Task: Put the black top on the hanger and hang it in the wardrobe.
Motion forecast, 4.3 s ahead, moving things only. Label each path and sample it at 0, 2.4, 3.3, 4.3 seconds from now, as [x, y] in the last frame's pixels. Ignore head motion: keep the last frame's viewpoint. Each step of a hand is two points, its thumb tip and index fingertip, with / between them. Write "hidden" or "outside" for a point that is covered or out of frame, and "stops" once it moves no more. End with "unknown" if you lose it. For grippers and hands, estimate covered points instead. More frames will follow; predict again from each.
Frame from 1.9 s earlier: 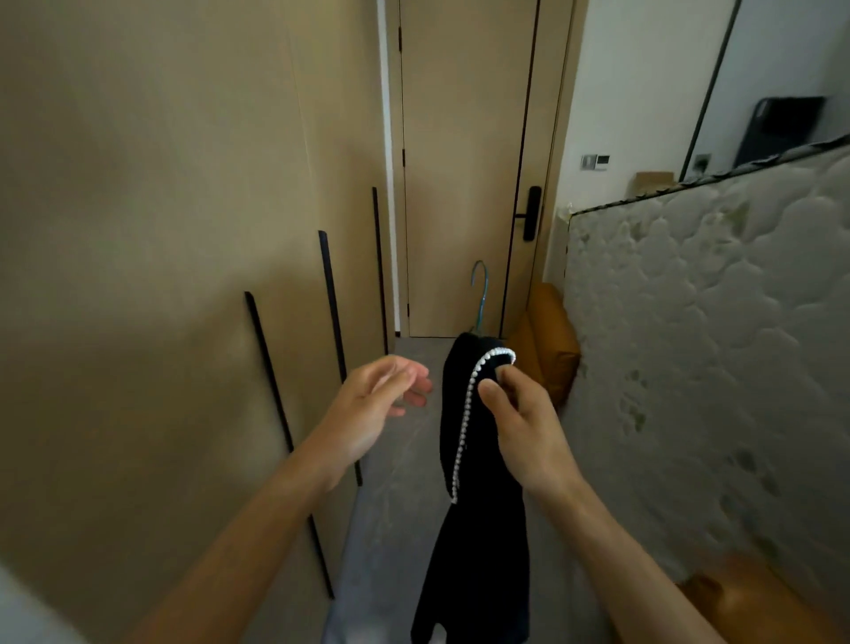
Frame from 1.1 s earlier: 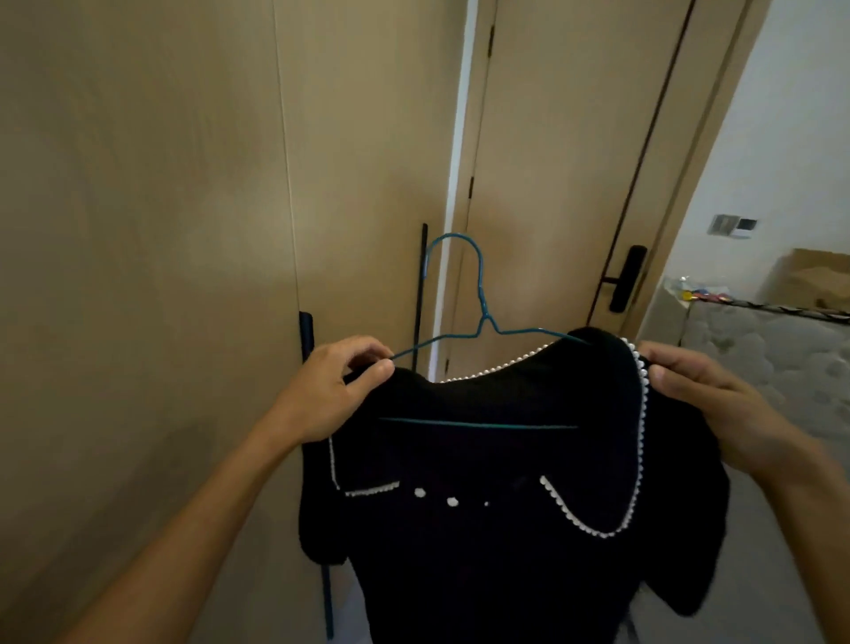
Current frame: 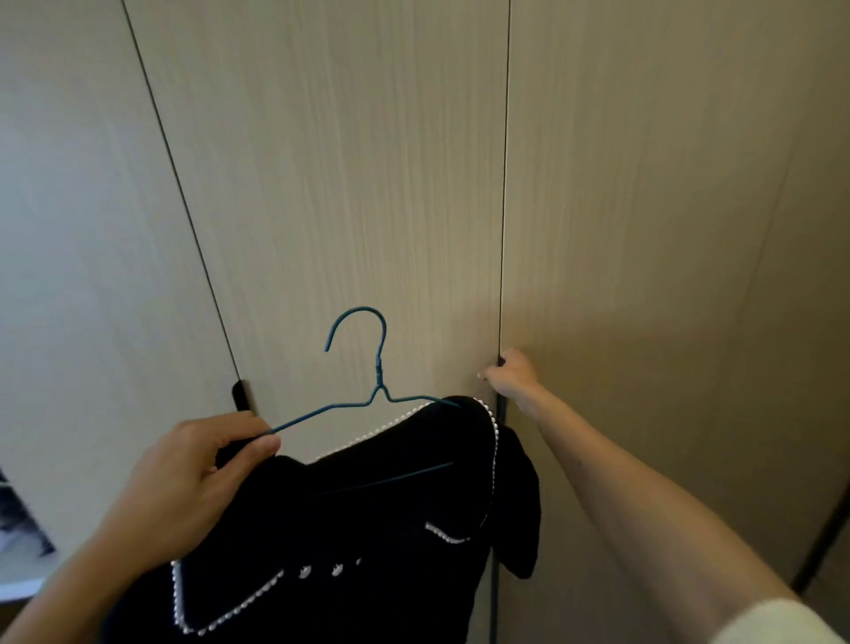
black top with white collar trim: [352, 544] [794, 606] [734, 498] [541, 519]
blue wire hanger: [380, 396] outside [738, 312] [500, 328]
wooden wardrobe door: [631, 305] outside outside hidden
wooden wardrobe door: [359, 279] [359, 279] [371, 309] [182, 424]
left hand: [270, 438]/[267, 454] [701, 366]/[683, 386] [515, 356]/[503, 325] [211, 349]/outside

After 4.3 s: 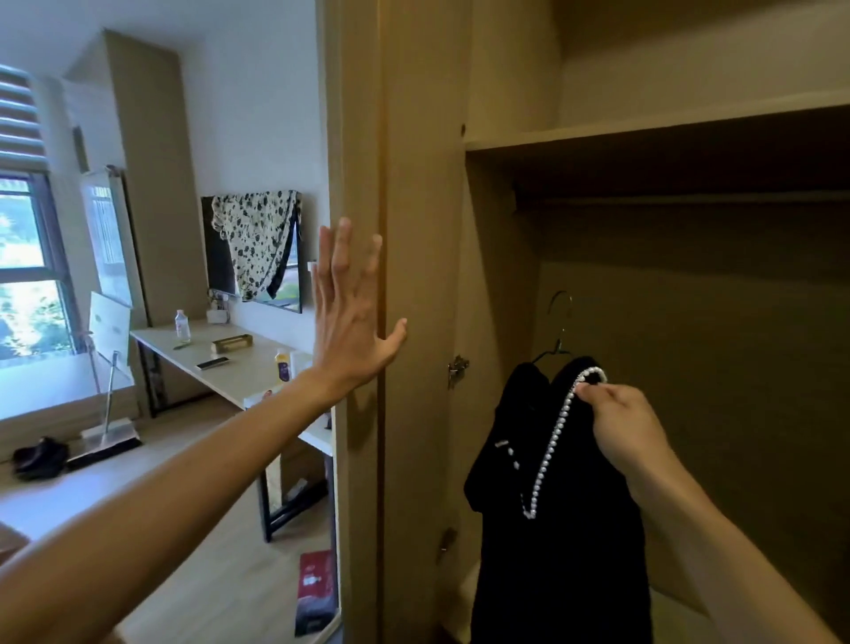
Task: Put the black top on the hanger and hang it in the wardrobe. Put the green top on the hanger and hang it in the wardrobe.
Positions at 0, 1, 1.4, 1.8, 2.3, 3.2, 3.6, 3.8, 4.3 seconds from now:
black top with white collar trim: [558, 511] [493, 454] [550, 336] [585, 285] [581, 285] [577, 339] [577, 339] hidden hidden
blue wire hanger: [556, 351] [488, 324] [550, 252] [587, 201] [594, 197] [594, 220] hidden hidden hidden
wooden wardrobe door: [396, 359] [360, 331] [423, 501] stops
left hand: [408, 312]/[366, 234] [363, 271]/[318, 214] [524, 272]/[525, 266] [546, 255]/[559, 259] [541, 248]/[554, 259] [516, 275]/[531, 280] [350, 358]/[371, 358] [158, 416]/[192, 415] [14, 470]/[36, 475]
right hand: [577, 382]/[570, 417] [516, 345]/[507, 362] [585, 271]/[584, 277] [604, 208]/[603, 219] [599, 213]/[596, 225] [548, 243]/[548, 263] [388, 333]/[391, 355] [265, 399]/[267, 418] [115, 445]/[106, 458]

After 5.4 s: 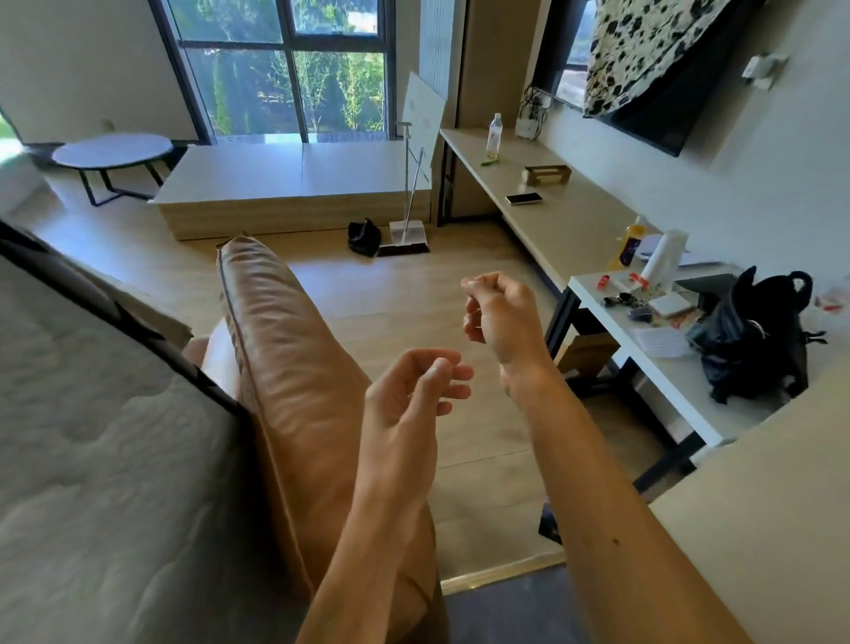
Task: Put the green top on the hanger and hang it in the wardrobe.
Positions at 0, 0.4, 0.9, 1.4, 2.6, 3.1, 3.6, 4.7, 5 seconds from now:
left hand: [451, 360]/[461, 358] [456, 275]/[463, 282] [521, 172]/[521, 182] [463, 134]/[466, 141] [266, 84]/[271, 86] [170, 75]/[176, 74] [52, 73]/[56, 77] outside outside
right hand: [471, 276]/[464, 290] [468, 248]/[465, 257] [524, 178]/[523, 183] [474, 140]/[470, 145] [272, 91]/[273, 95] [187, 74]/[188, 78] [60, 85]/[63, 87] outside outside

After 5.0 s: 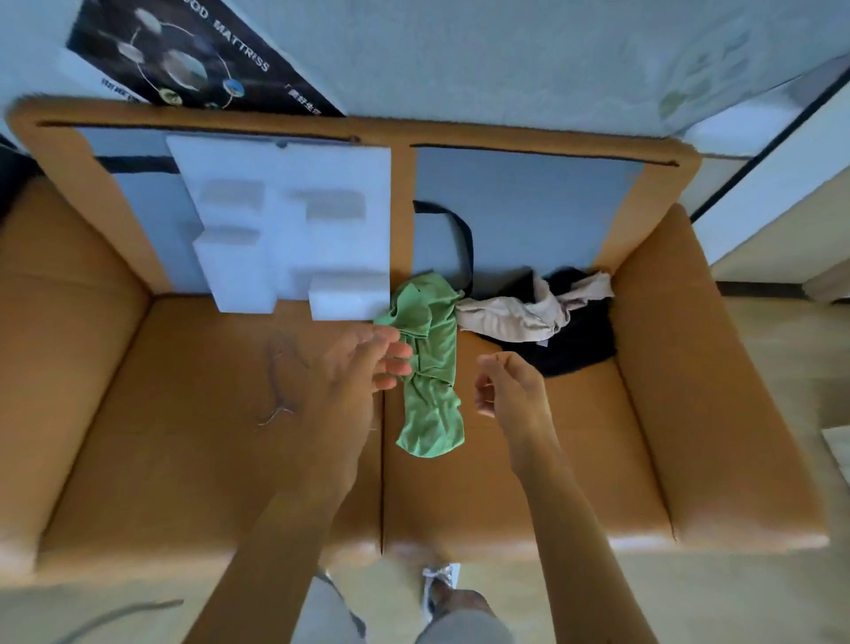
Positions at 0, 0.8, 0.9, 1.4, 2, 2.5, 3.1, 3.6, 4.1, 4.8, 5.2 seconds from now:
green top: [428, 365] [428, 365] [411, 357] [408, 365] [424, 407] [405, 393] [398, 365] [415, 197] hidden hidden hidden
left hand: [382, 335]/[402, 338] [371, 342]/[378, 344] [369, 348]/[377, 350] [382, 357]/[390, 359] [388, 368]/[396, 370] [397, 378]/[394, 385] [399, 359]/[408, 366] [411, 181]/[408, 201] unknown
right hand: [480, 360]/[481, 376] [413, 373]/[420, 348] [413, 371]/[422, 348] [417, 388]/[422, 371] [456, 403]/[455, 404] [418, 389]/[410, 381] [416, 370]/[432, 337] [466, 244]/[440, 199] outside unknown

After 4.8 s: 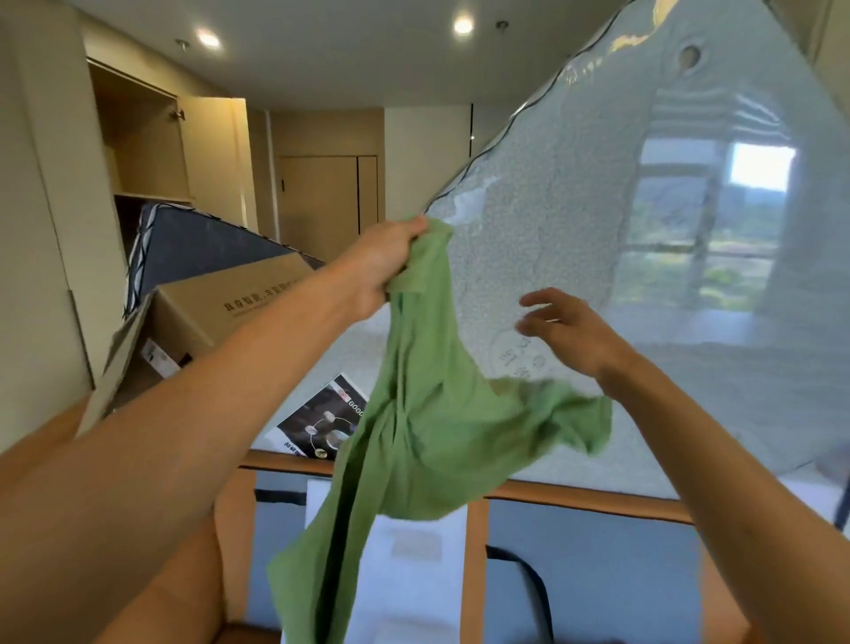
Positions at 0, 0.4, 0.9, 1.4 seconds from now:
green top: [418, 432] [396, 480] [442, 475] [358, 511]
left hand: [427, 224]/[439, 242] [457, 258]/[465, 285] [434, 317]/[429, 294] [446, 293]/[423, 313]
right hand: [517, 325]/[518, 311] [423, 322]/[420, 313] [419, 295]/[411, 297] [428, 311]/[414, 268]

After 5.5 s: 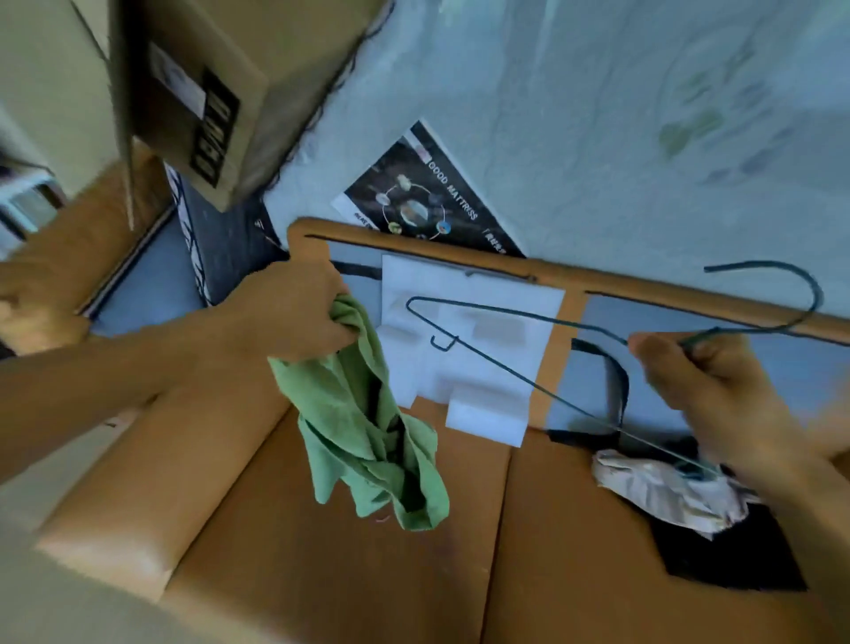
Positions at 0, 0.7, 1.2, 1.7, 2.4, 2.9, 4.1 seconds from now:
green top: [365, 425] [627, 348] [720, 421] [611, 302] [482, 356] [524, 345] [643, 331]
dark green wire hanger: [611, 359] outside outside outside outside [494, 30] outside
left hand: [352, 329]/[309, 312] [646, 55]/outside outside outside outside outside/[341, 0] outside
right hand: [636, 327]/[696, 385] outside outside [600, 367]/[623, 339] [641, 298]/[647, 309] outside/[848, 236] outside

